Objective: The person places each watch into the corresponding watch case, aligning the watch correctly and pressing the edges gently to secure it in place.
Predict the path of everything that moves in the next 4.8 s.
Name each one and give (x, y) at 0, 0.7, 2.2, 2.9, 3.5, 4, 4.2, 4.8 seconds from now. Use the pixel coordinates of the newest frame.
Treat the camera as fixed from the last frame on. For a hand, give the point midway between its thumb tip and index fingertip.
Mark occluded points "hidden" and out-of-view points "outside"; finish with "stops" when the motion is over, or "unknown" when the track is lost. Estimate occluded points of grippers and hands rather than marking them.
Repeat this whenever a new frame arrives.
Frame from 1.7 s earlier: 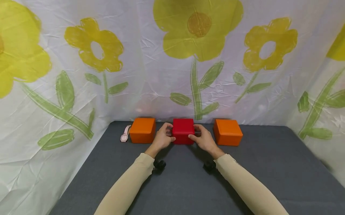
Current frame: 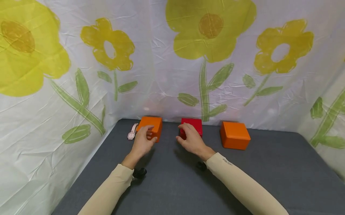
orange watch box: (150, 128) (150, 129) (153, 132) (157, 136) stops
left hand: (153, 132) (141, 129) (144, 134) (148, 138) stops
right hand: (174, 132) (156, 130) (157, 132) (162, 136) (162, 135) (162, 138) (162, 137) (160, 139)

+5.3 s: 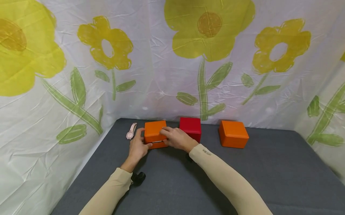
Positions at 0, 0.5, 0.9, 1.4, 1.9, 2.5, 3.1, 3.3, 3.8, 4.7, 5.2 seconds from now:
left hand: (146, 136) (146, 134) (146, 132) (146, 132) (146, 132) (147, 133) (147, 133) (148, 133) (143, 132) (131, 132) (125, 134)
right hand: (159, 138) (158, 131) (158, 126) (158, 121) (158, 115) (157, 110) (159, 107) (160, 107) (161, 115) (155, 129) (153, 134)

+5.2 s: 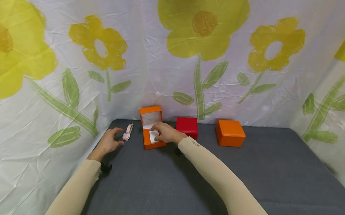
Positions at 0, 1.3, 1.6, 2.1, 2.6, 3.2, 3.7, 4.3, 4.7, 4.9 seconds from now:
pink wristwatch: (126, 136) (124, 137) (125, 136) (126, 136) (128, 136) (131, 137) (131, 137) (137, 133) (153, 134) (159, 136)
white watch cushion: (154, 137) (154, 137) (154, 137) (154, 136) (153, 136) (153, 136) (154, 133) (159, 134) (169, 137) (170, 138)
left hand: (120, 136) (123, 136) (124, 136) (126, 135) (127, 135) (130, 136) (132, 136) (137, 133) (151, 134) (156, 135)
right hand: (150, 135) (150, 135) (150, 136) (151, 135) (151, 134) (151, 134) (152, 131) (157, 129) (166, 132) (169, 133)

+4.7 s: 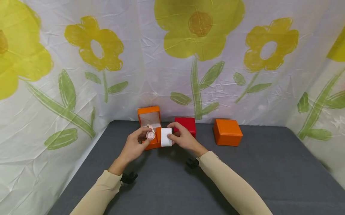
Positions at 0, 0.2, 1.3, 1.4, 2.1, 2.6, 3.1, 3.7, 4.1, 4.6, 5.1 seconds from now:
pink wristwatch: (151, 135) (156, 136) (178, 138) (178, 137) (174, 135) (174, 134) (173, 134) (171, 133) (176, 134) (178, 137) (177, 137)
white watch cushion: (167, 137) (168, 138) hidden hidden (182, 134) (182, 134) (181, 134) (180, 132) (182, 134) (183, 137) (183, 137)
left hand: (148, 134) (154, 135) (176, 137) (177, 138) (175, 135) (174, 135) (173, 134) (170, 133) (172, 134) (172, 136) (172, 137)

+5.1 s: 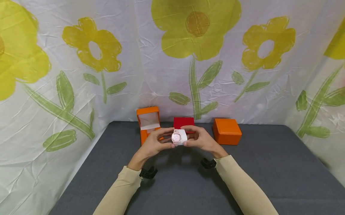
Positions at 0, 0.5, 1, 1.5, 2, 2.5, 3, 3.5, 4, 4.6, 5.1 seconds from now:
pink wristwatch: (176, 137) (178, 138) (178, 139) (178, 138) (177, 139) (175, 138) (173, 136) (176, 136) (175, 136) (162, 135) (154, 133)
white watch cushion: (182, 137) (181, 138) (179, 137) (178, 137) (178, 138) (177, 138) (176, 139) (176, 139) (176, 140) (162, 139) (155, 136)
left hand: (171, 137) (174, 138) (174, 138) (175, 138) (175, 140) (174, 137) (173, 137) (172, 138) (171, 139) (158, 138) (150, 135)
right hand: (179, 136) (177, 137) (177, 136) (177, 137) (176, 138) (174, 137) (173, 138) (175, 138) (174, 139) (161, 138) (153, 134)

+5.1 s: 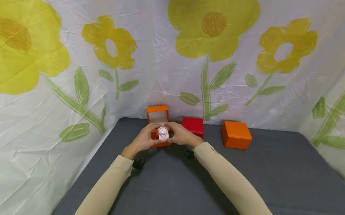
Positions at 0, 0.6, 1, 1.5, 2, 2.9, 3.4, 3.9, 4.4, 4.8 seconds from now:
orange watch box: (158, 126) (158, 126) (158, 126) (158, 126) (159, 129) (159, 130) (159, 131) stops
left hand: (159, 133) (156, 132) (156, 133) (156, 134) (152, 134) (150, 137) stops
right hand: (162, 132) (158, 131) (158, 133) (158, 133) (163, 119) (160, 110) (161, 114) (161, 117) (162, 124) (162, 133)

